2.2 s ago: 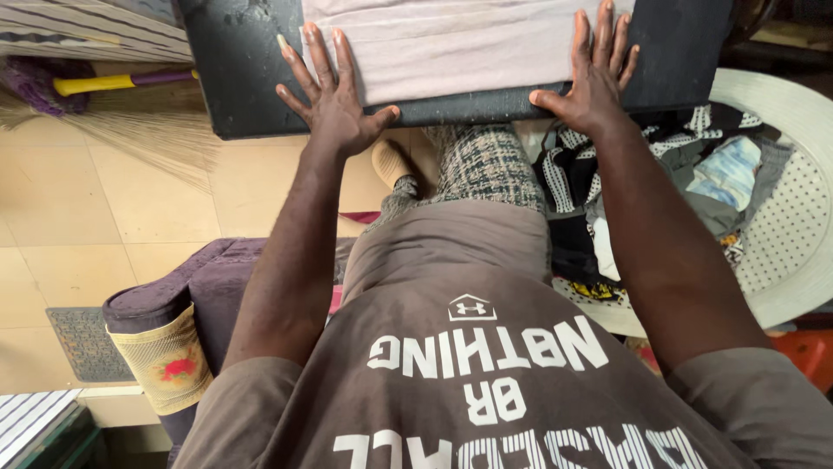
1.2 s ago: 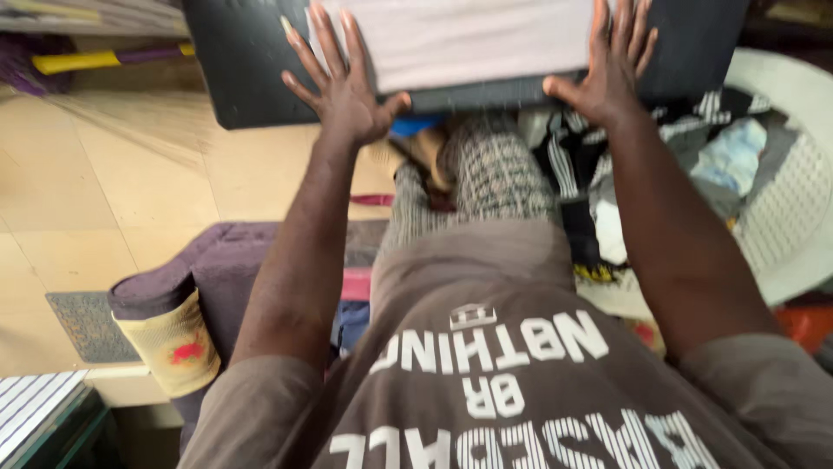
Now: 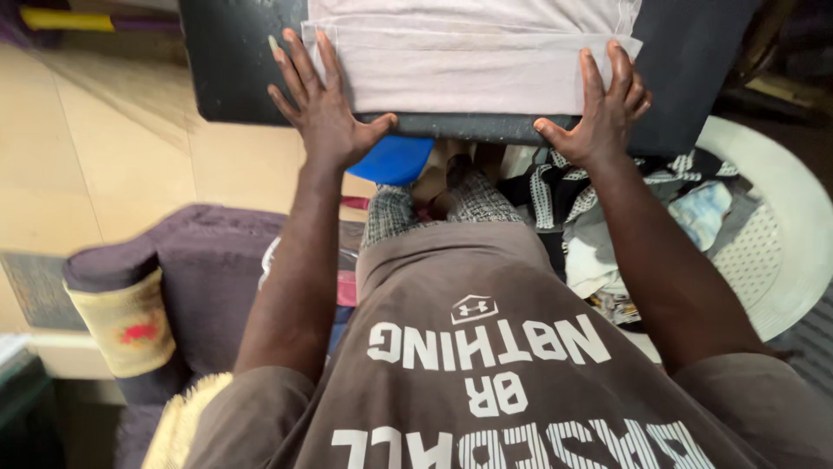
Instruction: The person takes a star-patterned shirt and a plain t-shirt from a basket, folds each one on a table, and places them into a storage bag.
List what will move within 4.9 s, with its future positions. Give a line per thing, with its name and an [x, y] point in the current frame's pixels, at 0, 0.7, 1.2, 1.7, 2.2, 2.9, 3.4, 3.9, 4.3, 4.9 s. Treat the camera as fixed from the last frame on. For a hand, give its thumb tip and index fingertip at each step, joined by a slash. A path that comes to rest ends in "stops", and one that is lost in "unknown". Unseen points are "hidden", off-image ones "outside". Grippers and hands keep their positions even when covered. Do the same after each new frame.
pale lilac t-shirt: [469, 42] [472, 21] [468, 39] [475, 22] [479, 3] [469, 14] [468, 2] [472, 7] outside outside
left hand: [400, 114]/[321, 34] [403, 117]/[323, 33] [402, 116]/[322, 33] [405, 115]/[324, 29] [404, 112]/[324, 24] [347, 91]/[302, 60] [334, 84]/[320, 90] [315, 108]/[307, 88] outside [333, 10]/[320, 11]
right hand: [540, 121]/[590, 52] [547, 104]/[586, 48] [545, 102]/[586, 45] [547, 98]/[589, 40] [546, 99]/[589, 44] [582, 111]/[611, 101] [593, 100]/[622, 96] [586, 154]/[585, 139] [639, 18]/[646, 2] [625, 30]/[634, 30]

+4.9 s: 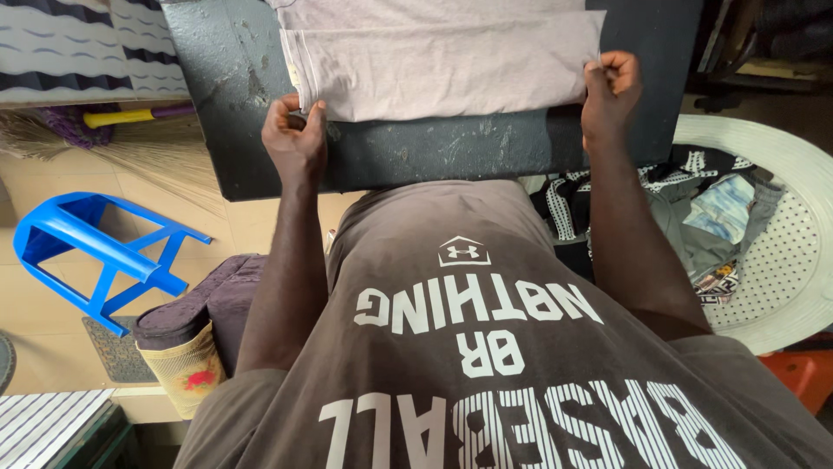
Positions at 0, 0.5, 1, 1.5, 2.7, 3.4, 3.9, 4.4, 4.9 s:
pale lilac t-shirt: [440, 46] [441, 53] [441, 71] [442, 69] [444, 64] [448, 66] [448, 63] [446, 60] [415, 52]
left hand: [318, 104]/[308, 106] [311, 112]/[313, 117] [329, 176]/[309, 178] [395, 147]/[363, 95] [278, 47]/[244, 46] [252, 30]/[252, 43] [239, 25]/[229, 20] [344, 48]/outside [365, 52]/[347, 26]
right hand: [588, 64]/[597, 63] [585, 82]/[594, 70] [577, 139]/[593, 123] [480, 137]/[499, 84] [637, 17]/[666, 2] outside outside [533, 12]/outside [496, 48]/[500, 15]

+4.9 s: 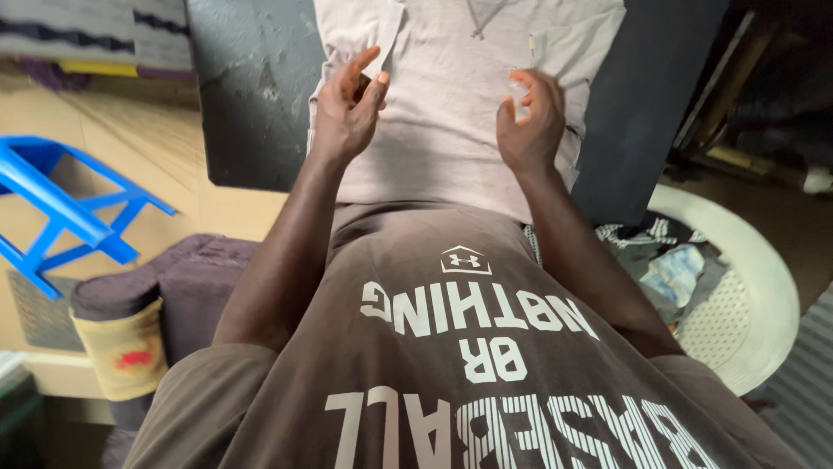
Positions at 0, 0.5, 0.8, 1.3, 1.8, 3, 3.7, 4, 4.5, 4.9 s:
blue plastic stool: [65, 206] [65, 206] hidden hidden hidden [24, 210] outside [59, 263] stops
left hand: [387, 77]/[374, 48] [301, 215]/[302, 195] [233, 279]/[232, 263] [145, 373]/[140, 359] [59, 354]/[66, 341] [2, 295]/[40, 291] [4, 294]/[38, 291] [4, 297]/[32, 289] [19, 363]/[36, 337] [81, 334]/[120, 343]
right hand: [509, 98]/[519, 71] [365, 191]/[357, 182] [283, 260]/[275, 252] [175, 335]/[171, 330] [62, 308]/[63, 300] [70, 203]/[91, 197] [78, 200]/[75, 174] [65, 217]/[70, 212] [24, 236]/[38, 235] [139, 235]/[147, 241]

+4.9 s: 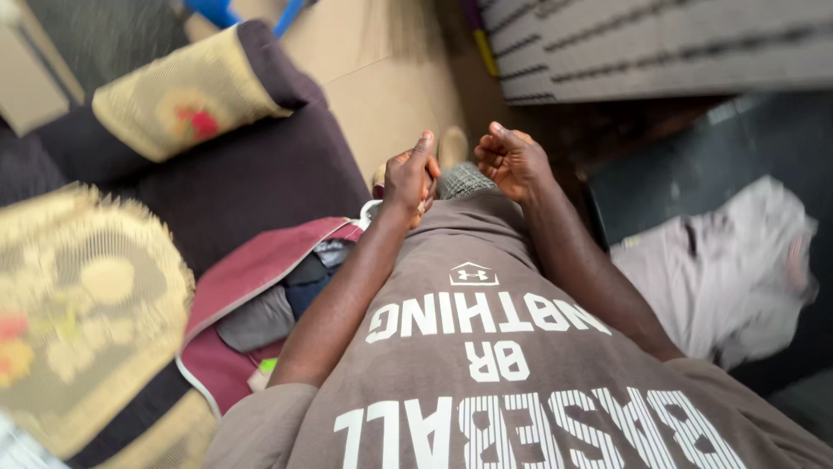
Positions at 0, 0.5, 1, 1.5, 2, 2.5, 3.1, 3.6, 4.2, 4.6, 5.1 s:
pale lilac t-shirt: [722, 274] [722, 274] [783, 360] [809, 356] [798, 332] [782, 316] [785, 313] outside outside outside [814, 346]
left hand: [422, 131]/[428, 169] [583, 234]/[577, 239] [663, 292]/[661, 279] [674, 285]/[700, 246] [733, 213]/[747, 203] [736, 177]/[754, 177] [742, 194]/[758, 190] [739, 221]/[750, 226] [741, 253]/[747, 261] [726, 279]/[730, 272] [745, 302]/[770, 274]
right hand: [500, 123]/[496, 131] [617, 281]/[611, 269] [683, 380]/[693, 381] [685, 372]/[707, 379] [722, 365]/[735, 368] [753, 334]/[775, 337] [748, 321]/[753, 319] [746, 361]/[754, 350] [739, 356]/[746, 348] [739, 348]/[748, 341] [728, 296]/[769, 297]

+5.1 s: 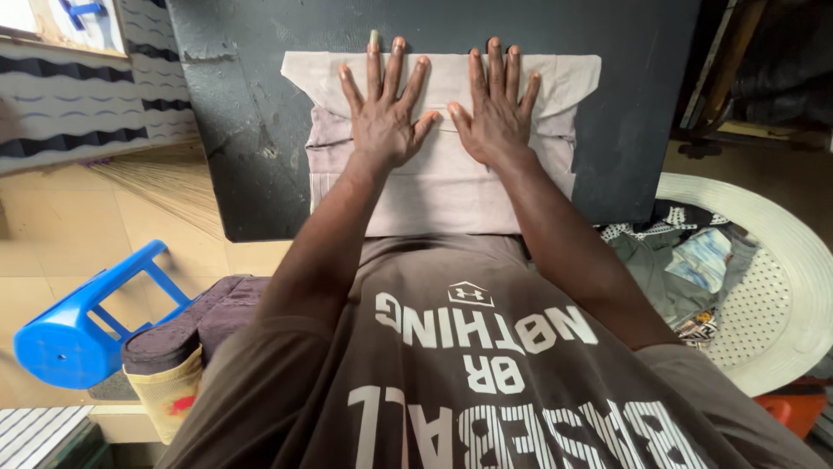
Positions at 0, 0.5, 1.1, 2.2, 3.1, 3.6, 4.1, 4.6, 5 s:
pale lilac t-shirt: [442, 143] [444, 153] [444, 153] [446, 150] [447, 146] [448, 144] [449, 153] [441, 177] [442, 179]
left hand: [442, 114]/[425, 61] [387, 93]/[367, 39] [325, 104]/[335, 80] [311, 135]/[316, 129] [448, 135]/[439, 88] [394, 117]/[367, 62] [343, 136]/[355, 115] [370, 214]/[373, 179] [403, 217]/[398, 157]
right hand: [451, 107]/[475, 52] [512, 87]/[538, 47] [547, 108]/[553, 76] [579, 148]/[562, 140] [453, 130]/[466, 82] [527, 121]/[539, 67] [561, 137]/[566, 126] [536, 196]/[524, 179] [467, 190]/[492, 142]

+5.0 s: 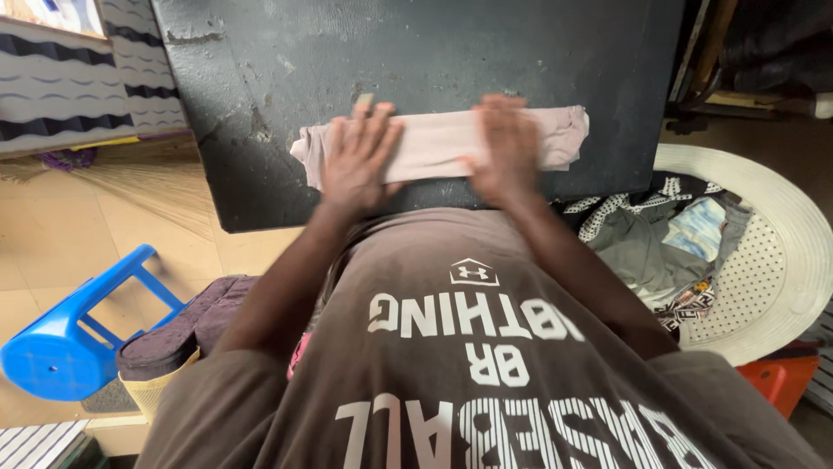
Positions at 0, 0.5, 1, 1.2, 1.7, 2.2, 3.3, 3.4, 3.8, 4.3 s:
pale lilac t-shirt: [440, 146] [442, 143] [444, 140] [450, 129] [450, 144] [460, 149] [463, 152] [461, 150] [453, 151] [456, 138]
left hand: [402, 187]/[394, 124] [405, 177]/[382, 119] [369, 161]/[332, 115] [342, 157]/[290, 131] [344, 161]/[330, 147] [376, 166]/[362, 143] [446, 145]/[440, 100] [463, 139]/[446, 93] [464, 154]/[453, 97] [469, 152]/[455, 83]
right hand: [466, 157]/[489, 104] [480, 152]/[516, 107] [535, 143]/[578, 115] [568, 130]/[604, 114] [560, 137]/[582, 122] [534, 139]/[561, 106] [484, 130]/[486, 99] [468, 132]/[476, 93] [453, 141]/[464, 90] [455, 141]/[465, 76]

